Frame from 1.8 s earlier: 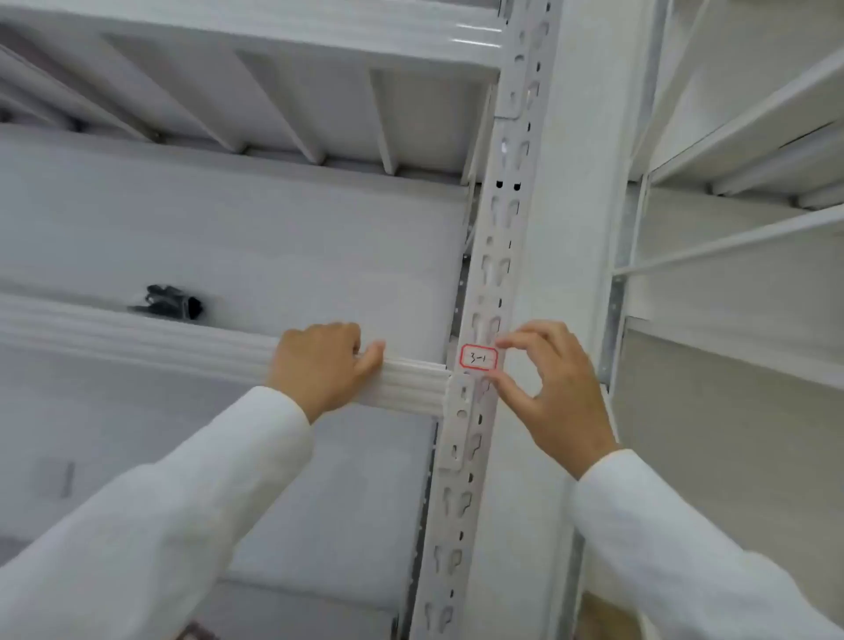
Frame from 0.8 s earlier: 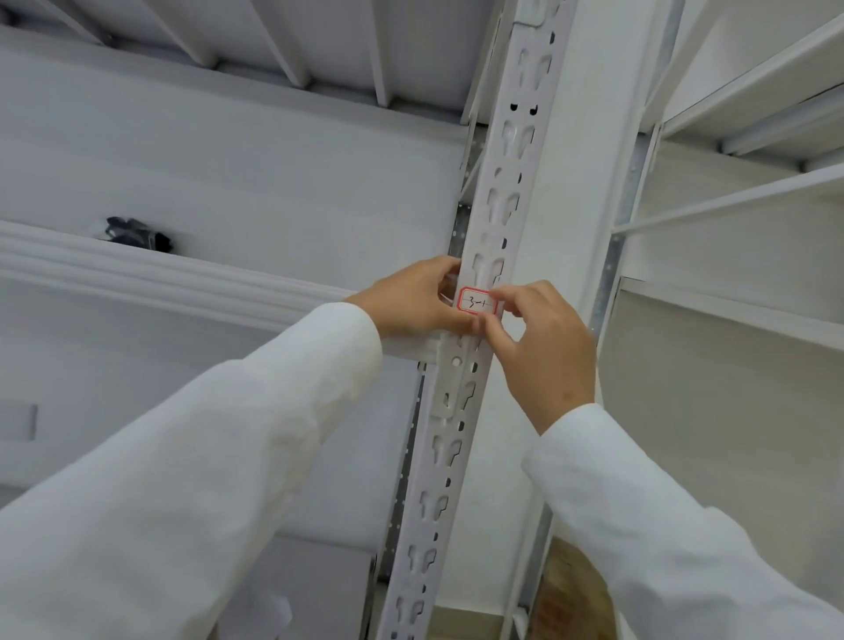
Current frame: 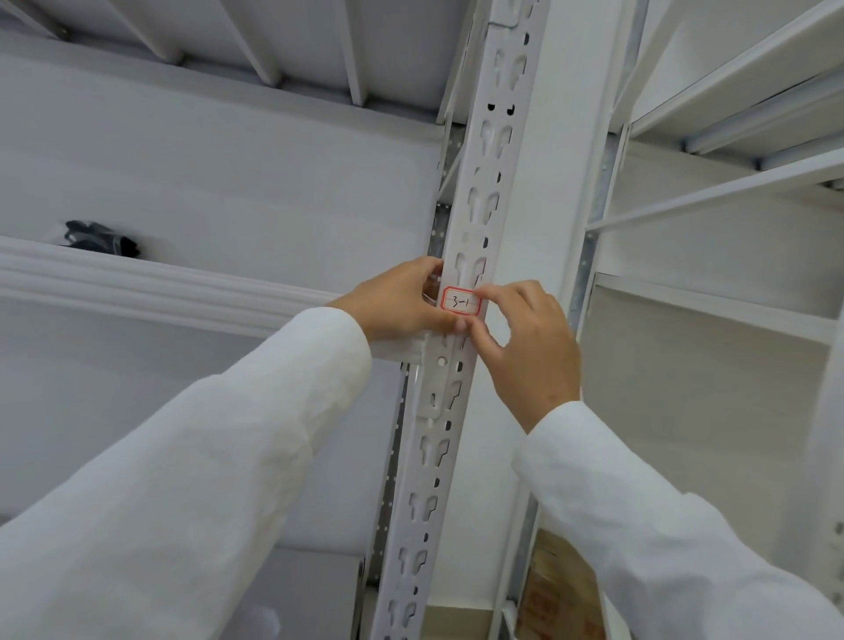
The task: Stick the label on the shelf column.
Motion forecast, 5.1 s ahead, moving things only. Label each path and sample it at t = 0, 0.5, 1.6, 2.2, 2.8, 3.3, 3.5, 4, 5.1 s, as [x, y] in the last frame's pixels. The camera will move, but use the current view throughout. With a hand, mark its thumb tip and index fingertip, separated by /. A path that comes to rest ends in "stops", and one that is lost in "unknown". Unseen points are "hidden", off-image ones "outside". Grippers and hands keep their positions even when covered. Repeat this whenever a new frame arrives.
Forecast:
right hand: [471, 312]/[480, 292] [471, 299]/[474, 298] [476, 298]/[477, 296] [480, 295]/[474, 294] [485, 293]/[477, 300] [483, 297]/[479, 294] [482, 297]/[476, 296] [481, 296]/[477, 293] [485, 291]/[482, 299]

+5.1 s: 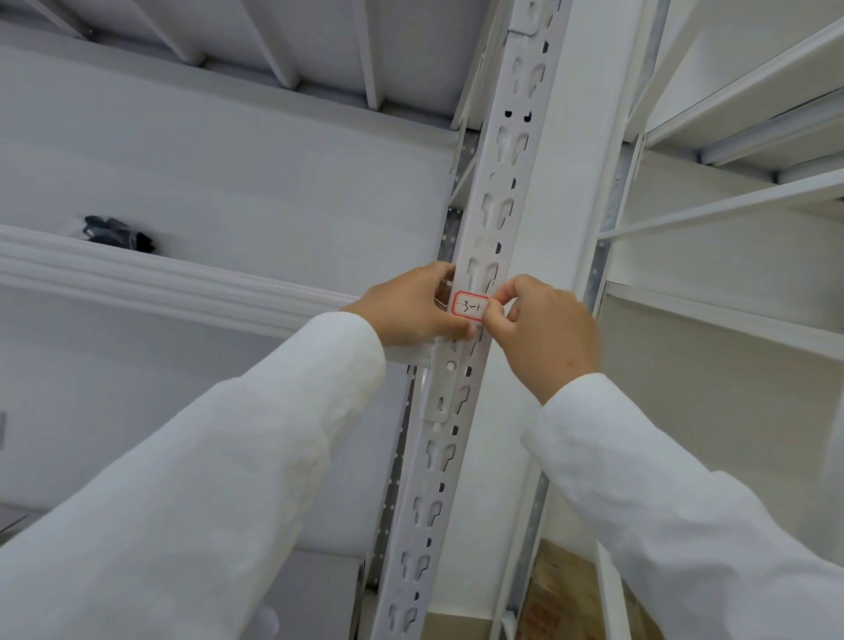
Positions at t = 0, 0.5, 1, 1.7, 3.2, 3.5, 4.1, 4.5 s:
right hand: [497, 297]/[493, 304] [495, 292]/[494, 298] [501, 286]/[502, 290] [499, 288]/[503, 294] [499, 291]/[499, 300] [505, 292]/[504, 297] [483, 306]/[492, 299] [485, 300]/[510, 307]

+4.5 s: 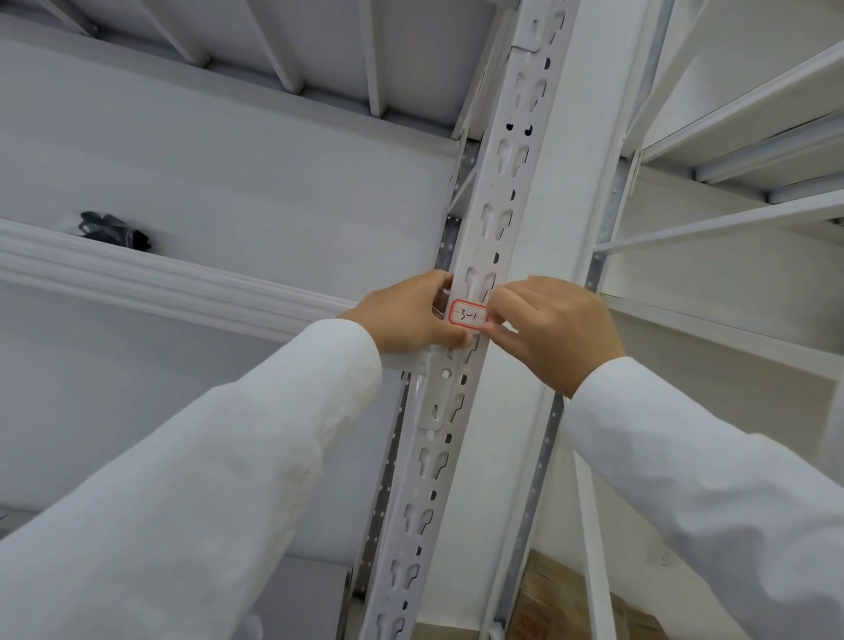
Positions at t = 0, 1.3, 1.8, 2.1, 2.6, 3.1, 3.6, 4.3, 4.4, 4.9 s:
right hand: [481, 309]/[506, 317] [484, 319]/[494, 306] [475, 306]/[480, 280] [479, 301]/[487, 288] [481, 310]/[485, 288] [490, 275]/[492, 283] [478, 306]/[488, 294] [493, 298]/[491, 287] [481, 301]/[477, 290] [474, 306]/[468, 305]

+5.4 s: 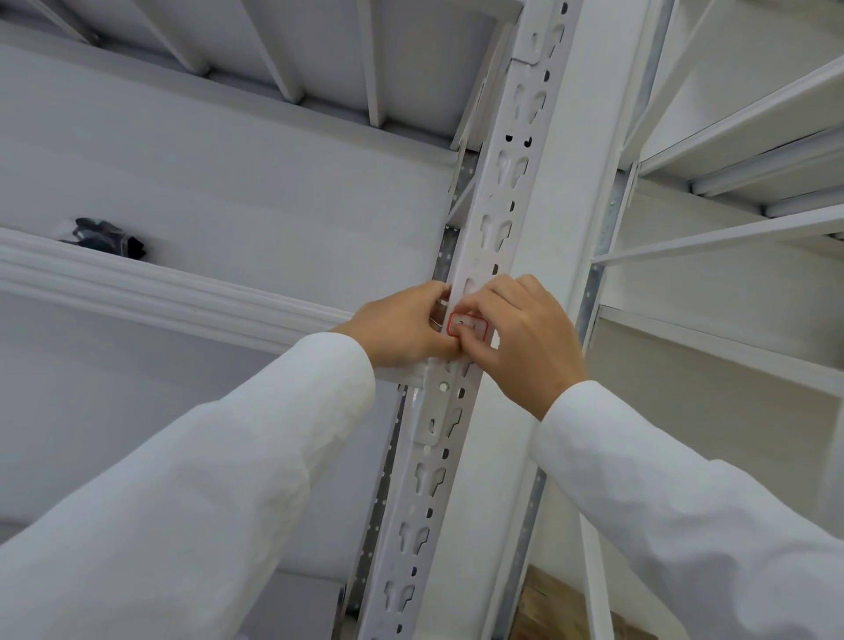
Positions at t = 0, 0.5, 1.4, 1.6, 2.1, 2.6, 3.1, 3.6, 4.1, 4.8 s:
right hand: [463, 317]/[463, 314] [462, 318]/[465, 318] [461, 314]/[455, 319] [459, 314]/[457, 320] [469, 317]/[458, 308] [466, 324]/[464, 328] [465, 309]/[466, 316] [459, 290]/[472, 304] [464, 296]/[473, 310] [469, 293]/[468, 295]

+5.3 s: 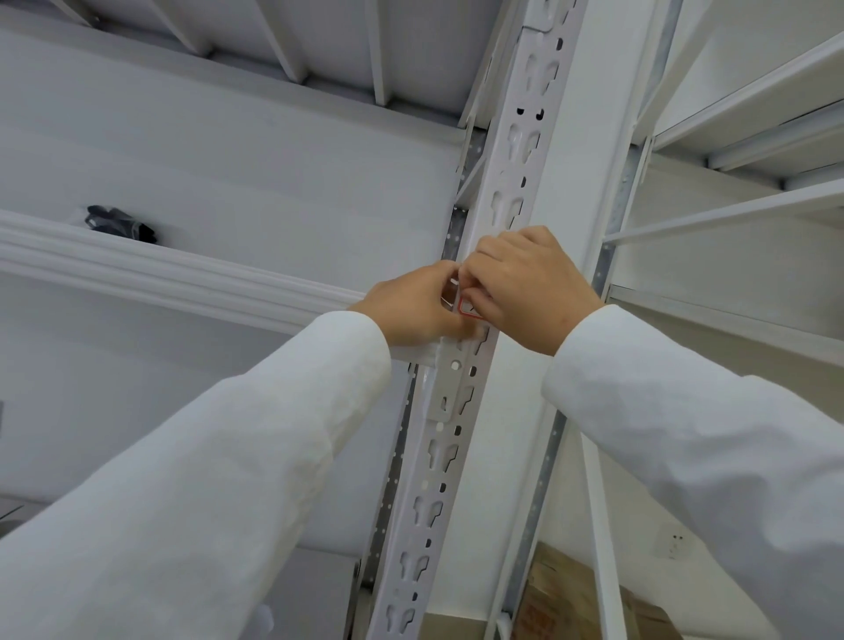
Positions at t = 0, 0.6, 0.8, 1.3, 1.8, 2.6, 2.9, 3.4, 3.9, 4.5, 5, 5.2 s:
left hand: [489, 327]/[473, 294] [488, 326]/[475, 294] [487, 326]/[473, 294] [487, 325]/[471, 297] [487, 326]/[473, 294] [488, 326]/[475, 287] [478, 323]/[470, 297] [485, 326]/[474, 295] [489, 325]/[482, 298] [491, 301]/[482, 290] stops
right hand: [473, 277]/[480, 291] [473, 297]/[473, 282] [470, 290]/[475, 291] [470, 281]/[473, 291] [465, 288]/[465, 290] [462, 269]/[468, 274] [451, 293]/[478, 304] [482, 286]/[483, 291] [472, 290]/[480, 294] [474, 294]/[490, 298] [483, 294]/[490, 298] [484, 295]/[492, 302]

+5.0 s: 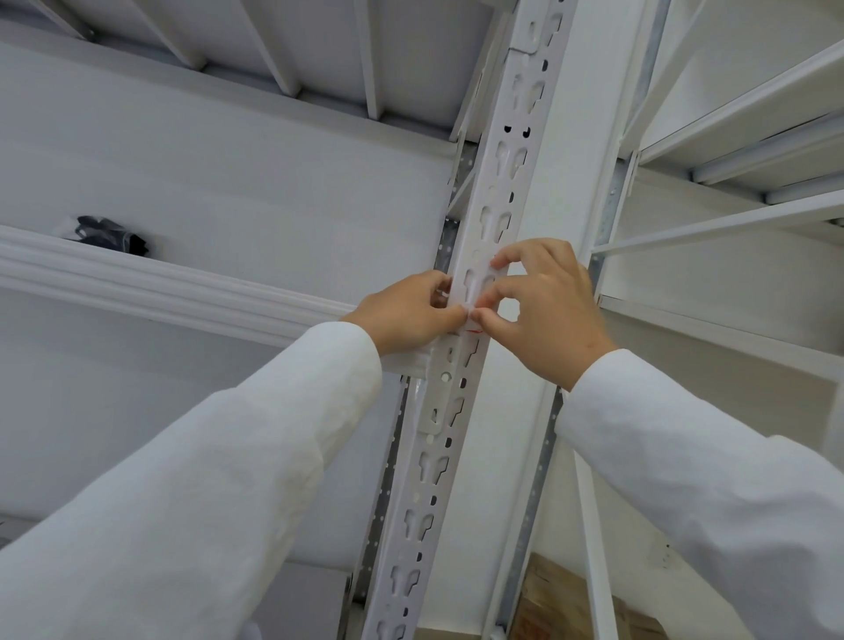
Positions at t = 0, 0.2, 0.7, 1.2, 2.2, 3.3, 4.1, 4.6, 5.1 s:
left hand: [473, 310]/[463, 302] [475, 312]/[463, 303] [476, 309]/[465, 303] [477, 311]/[464, 304] [482, 305]/[463, 299] [475, 326]/[466, 304] [489, 326]/[467, 303] [492, 318]/[464, 298] [480, 320]/[461, 295]
right hand: [473, 307]/[479, 311] [474, 308]/[481, 315] [473, 310]/[484, 320] [478, 294]/[483, 312] [484, 310]/[485, 330] [467, 324]/[481, 352] [469, 325]/[485, 346] [479, 315]/[487, 338] [473, 324]/[485, 340]

